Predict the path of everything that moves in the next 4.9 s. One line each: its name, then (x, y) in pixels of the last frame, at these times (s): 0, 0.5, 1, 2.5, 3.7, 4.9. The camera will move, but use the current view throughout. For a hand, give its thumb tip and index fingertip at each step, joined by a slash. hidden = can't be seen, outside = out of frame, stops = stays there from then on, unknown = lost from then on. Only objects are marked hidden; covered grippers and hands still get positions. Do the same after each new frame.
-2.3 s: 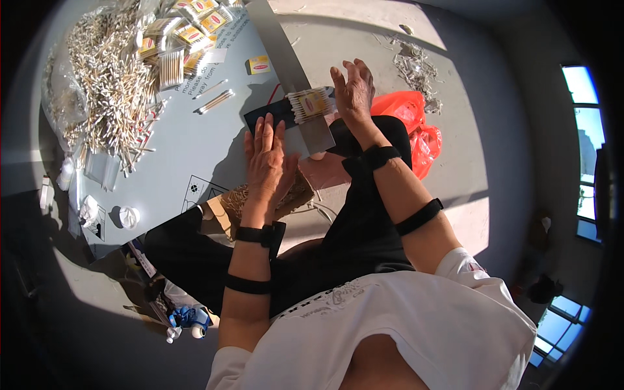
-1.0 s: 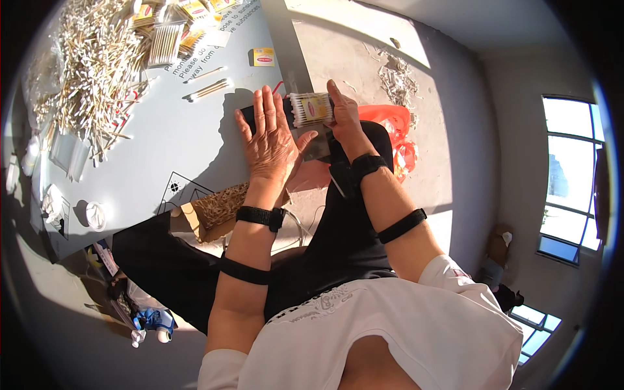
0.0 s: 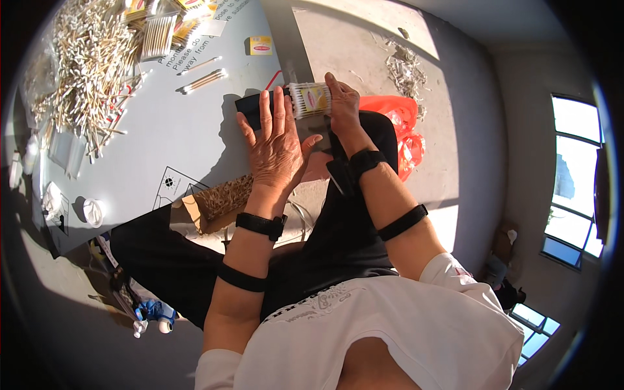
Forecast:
small bunch of wooden cotton swabs: (202, 81) (202, 81) (202, 81) (202, 81) hidden (219, 118)
left hand: (316, 135)/(284, 99) (313, 126)/(277, 91) (315, 134)/(285, 97) (312, 135)/(295, 102) (212, 121)/(184, 90) (219, 145)/(199, 115)
right hand: (327, 72)/(321, 87) (328, 73)/(322, 86) (328, 73)/(322, 85) (339, 63)/(335, 85) (207, 130)/(196, 89) (226, 122)/(225, 103)

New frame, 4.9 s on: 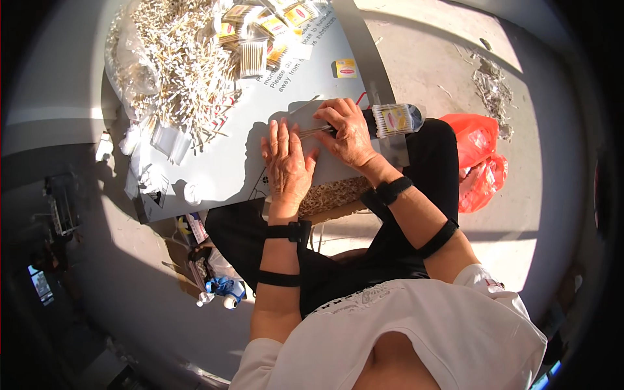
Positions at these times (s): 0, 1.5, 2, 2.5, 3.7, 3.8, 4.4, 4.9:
left hand: (313, 153)/(295, 126) (278, 122)/(261, 94) (290, 122)/(259, 102) (292, 123)/(258, 101) (269, 124)/(255, 111) (268, 123)/(256, 113) stops
right hand: (319, 134)/(318, 118) (313, 100)/(315, 87) (308, 104)/(307, 101) (318, 113)/(317, 109) (300, 91)/(302, 91) (309, 94)/(311, 94) (309, 117)/(311, 113) (310, 117)/(310, 114)

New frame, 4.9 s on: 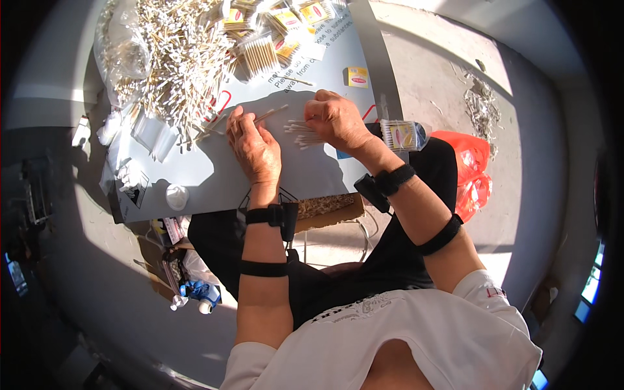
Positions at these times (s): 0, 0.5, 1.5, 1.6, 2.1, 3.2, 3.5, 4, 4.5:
small bunch of wooden cotton swabs: (307, 134) (318, 131) (312, 130) (311, 131) (321, 137) (325, 135) (328, 134) (327, 138) (319, 143)
left hand: (260, 126)/(254, 116) (295, 119)/(295, 113) (307, 129)/(284, 102) (311, 132)/(284, 102) (328, 158)/(302, 120) (334, 158)/(312, 118) unknown
right hand: (312, 123)/(312, 119) (317, 102)/(313, 103) (333, 121)/(332, 102) (334, 124)/(333, 107) (336, 135)/(336, 124) (335, 130)/(334, 118) (336, 135)/(335, 124) (337, 125)/(327, 106) (342, 129)/(341, 109)

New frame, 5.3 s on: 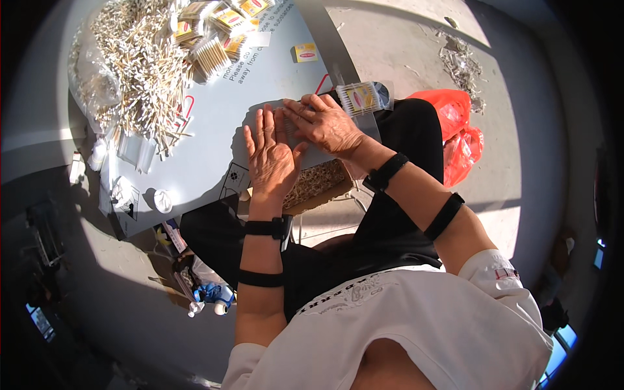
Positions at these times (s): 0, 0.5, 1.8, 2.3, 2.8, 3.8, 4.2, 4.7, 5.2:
small bunch of wooden cotton swabs: (289, 127) (287, 123) (293, 117) (307, 112) (322, 107) (338, 103) (330, 105) (331, 105) (344, 101)
right hand: (302, 135)/(288, 109) (300, 133)/(289, 111) (304, 104)/(297, 81) (357, 80)/(363, 60) (361, 78)/(354, 76) (364, 77)/(360, 74) (369, 77)/(355, 82) unknown

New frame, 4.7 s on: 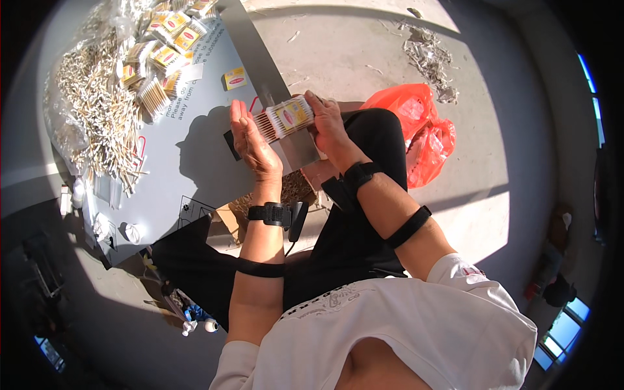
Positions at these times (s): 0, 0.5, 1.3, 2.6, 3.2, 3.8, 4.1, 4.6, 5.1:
small bunch of wooden cotton swabs: (267, 126) (280, 120) hidden hidden hidden hidden hidden hidden hidden
left hand: (240, 117)/(233, 100) (251, 112)/(246, 95) (267, 193)/(259, 193) (203, 296)/(200, 276) (197, 288)/(195, 266) (207, 255)/(206, 239) (233, 174)/(239, 165) (256, 114)/(241, 100) (262, 112)/(245, 96)

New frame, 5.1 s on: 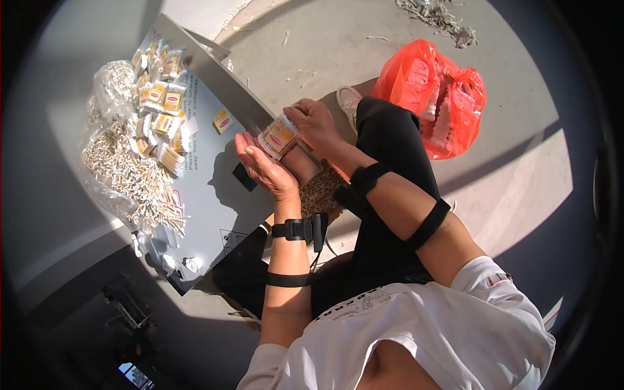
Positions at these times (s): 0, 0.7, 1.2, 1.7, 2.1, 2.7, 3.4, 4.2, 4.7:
right hand: (281, 113)/(284, 111) (300, 144)/(276, 127) (297, 148)/(274, 131) (296, 146)/(273, 134) (293, 145)/(273, 133) (292, 118)/(278, 97) (284, 101)/(294, 101) (285, 101)/(298, 107) (284, 103)/(296, 107)

